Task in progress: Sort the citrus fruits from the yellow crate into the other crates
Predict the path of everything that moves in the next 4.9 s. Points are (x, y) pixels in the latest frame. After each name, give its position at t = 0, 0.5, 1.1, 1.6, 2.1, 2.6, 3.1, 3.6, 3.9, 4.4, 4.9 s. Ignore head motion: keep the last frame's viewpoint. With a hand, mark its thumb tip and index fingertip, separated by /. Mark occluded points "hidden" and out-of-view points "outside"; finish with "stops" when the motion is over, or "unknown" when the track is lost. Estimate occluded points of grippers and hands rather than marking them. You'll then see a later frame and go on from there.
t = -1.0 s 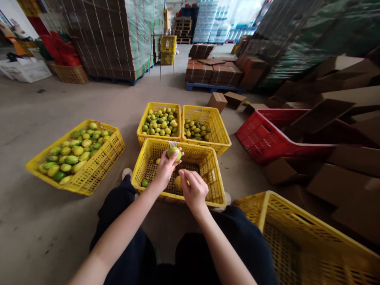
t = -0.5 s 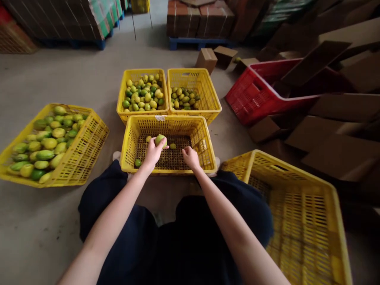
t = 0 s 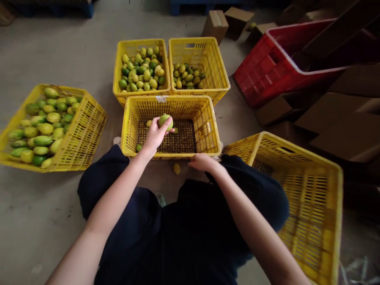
green lemon: (166, 123) (151, 122) (152, 117) (154, 121) (168, 120) (167, 116) (175, 115) (175, 111) (174, 112) (172, 116) (169, 120)
large yellow lemon: (177, 169) (160, 168) (161, 168) (194, 118) (197, 129) (196, 122) (198, 115) (195, 112) (192, 112) (192, 117) (196, 124)
left hand: (170, 117)/(167, 119) (155, 116)/(153, 119) (155, 111)/(154, 113) (153, 109)/(156, 113) (162, 106)/(175, 111) (163, 108)/(171, 113) (183, 123)/(171, 108) (172, 112)/(168, 106) (166, 110)/(167, 106) (178, 116)/(175, 111) (168, 111)/(173, 112)
right hand: (188, 163)/(189, 165) (159, 172)/(166, 170) (160, 173)/(159, 168) (198, 106)/(190, 111) (200, 117)/(190, 120) (200, 113)/(195, 118) (188, 121)/(199, 107) (197, 116)/(197, 107) (199, 114)/(196, 106) (190, 118)/(185, 114) (198, 111)/(193, 118)

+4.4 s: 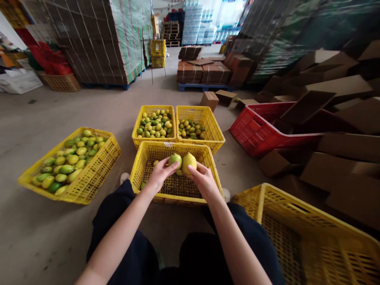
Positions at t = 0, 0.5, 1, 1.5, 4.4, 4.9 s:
green lemon: (175, 162) (173, 164) (173, 170) (173, 162) hidden hidden
large yellow lemon: (189, 165) (193, 170) (192, 171) (194, 172) (181, 193) (193, 117)
left hand: (179, 162)/(178, 158) (173, 157)/(176, 158) (174, 158)/(180, 166) (170, 155)/(178, 157) (152, 178)/(151, 177) (154, 180)/(153, 177)
right hand: (188, 165)/(185, 161) (194, 161)/(191, 165) (194, 166)/(190, 162) (198, 158)/(193, 161) (180, 183)/(177, 181) (207, 136)/(206, 134)

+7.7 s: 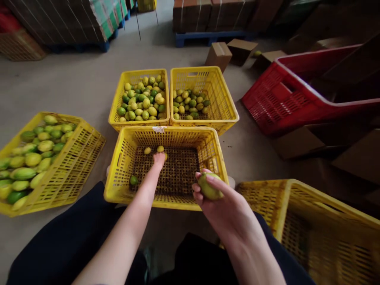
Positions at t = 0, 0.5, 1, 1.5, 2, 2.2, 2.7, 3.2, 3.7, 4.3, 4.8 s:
greenish-yellow lemon: (210, 186) (210, 189) (232, 184) (276, 222) (194, 205) (184, 195) (172, 193) (189, 184) (182, 188) (184, 187) (188, 187)
pale yellow lemon: (164, 157) (164, 157) (172, 150) (154, 132) (155, 176) (155, 174) (143, 162) (163, 168) (158, 173) stops
left hand: (165, 158)/(162, 155) (161, 166)/(165, 157) (172, 153)/(174, 147) (147, 131)/(157, 130) (162, 202)/(155, 160) (160, 203)/(153, 163) (125, 175)/(141, 156) (166, 192)/(162, 160) (165, 192)/(162, 164) (166, 196)/(162, 160) (144, 171)/(165, 177)
right hand: (205, 173)/(204, 169) (205, 173)/(206, 171) (229, 170)/(224, 170) (284, 182)/(254, 190) (181, 213)/(194, 174) (174, 207)/(189, 167) (170, 191)/(176, 168) (180, 188)/(193, 161) (172, 198)/(189, 167) (173, 197)/(188, 162) (204, 169)/(179, 178)

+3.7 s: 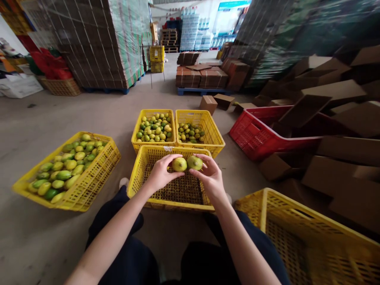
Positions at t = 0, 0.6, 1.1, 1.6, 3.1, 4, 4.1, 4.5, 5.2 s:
greenish-yellow lemon: (195, 163) (195, 163) (197, 165) (188, 169) (198, 160) (196, 161) (196, 162) (196, 163) (194, 171)
pale yellow lemon: (179, 165) (179, 164) (181, 163) (179, 165) (176, 156) (179, 161) (178, 161) (177, 158) (167, 166)
left hand: (184, 173)/(183, 157) (186, 173)/(183, 156) (177, 157)/(183, 167) (184, 165)/(179, 159) (180, 163)/(174, 150) (184, 168)/(178, 156) (181, 160)/(177, 157) (171, 153)/(179, 157) (164, 152)/(171, 158)
right hand: (190, 170)/(197, 157) (191, 169)/(196, 155) (203, 156)/(191, 165) (189, 162)/(187, 159) (190, 163)/(198, 154) (190, 165)/(195, 157) (196, 160)/(194, 160) (201, 155)/(189, 159) (195, 155)/(189, 163)

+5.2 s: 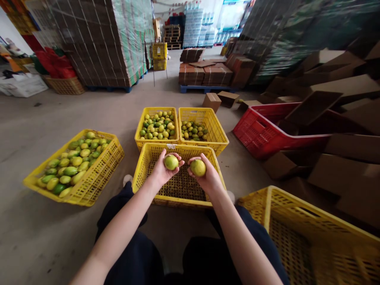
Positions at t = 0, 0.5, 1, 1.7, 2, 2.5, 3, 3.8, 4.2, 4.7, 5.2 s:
greenish-yellow lemon: (198, 168) (197, 168) (196, 171) (199, 172) (194, 173) (192, 171) (192, 167) (193, 159) (201, 166) (202, 168) (203, 170)
pale yellow lemon: (171, 162) (171, 159) (172, 160) (170, 159) (169, 160) (168, 159) (168, 155) (178, 155) (169, 161) (171, 160) (176, 164)
left hand: (168, 148)/(175, 154) (170, 149)/(176, 154) (171, 148)/(177, 152) (167, 153)/(174, 153) (169, 150)/(172, 153) (163, 154)/(171, 152) (163, 152)/(175, 153) (182, 158)/(176, 150) (168, 153)/(174, 154) (170, 151)/(172, 147) (174, 157)/(175, 155)
right hand: (199, 151)/(193, 160) (195, 154)/(191, 160) (195, 160)/(191, 162) (196, 162)/(195, 164) (192, 161)/(192, 163) (194, 163)/(188, 161) (193, 159)/(188, 162) (189, 163)/(196, 157) (203, 157)/(195, 156) (203, 159)/(204, 155) (206, 159)/(205, 159)

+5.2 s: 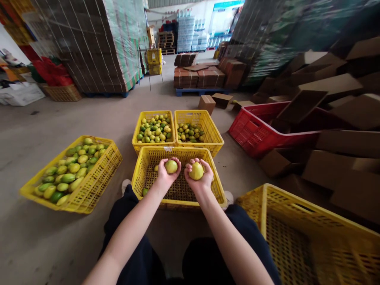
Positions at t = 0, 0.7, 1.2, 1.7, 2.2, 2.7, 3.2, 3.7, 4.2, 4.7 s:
greenish-yellow lemon: (197, 171) (214, 169) (192, 175) (191, 139) hidden hidden hidden hidden hidden hidden
pale yellow lemon: (171, 166) (161, 131) hidden hidden hidden hidden hidden hidden hidden hidden
small yellow-green lemon: (157, 168) (157, 168) (157, 168) (157, 168) (157, 168) (157, 168) (158, 169) (160, 158) (172, 163) (174, 158)
small yellow lemon: hidden (168, 167) (168, 167) (168, 167) (168, 167) (168, 167) (170, 165) (172, 163) (185, 167) (188, 159)
left hand: (169, 160)/(170, 158) (158, 126)/(162, 131) (163, 185)/(160, 187) (154, 180)/(151, 180) (150, 186)/(147, 187) (153, 172)/(154, 169) (157, 172)/(159, 167) (163, 159)/(158, 156) (176, 171)/(171, 157) (178, 167)/(173, 148)
right hand: (199, 160)/(198, 161) (214, 159)/(214, 157) (191, 166)/(189, 165) (189, 139)/(189, 138) (186, 183)/(187, 187) (177, 173)/(173, 170) (169, 168)/(166, 169) (170, 166)/(173, 163) (180, 171)/(184, 163) (184, 162)/(187, 154)

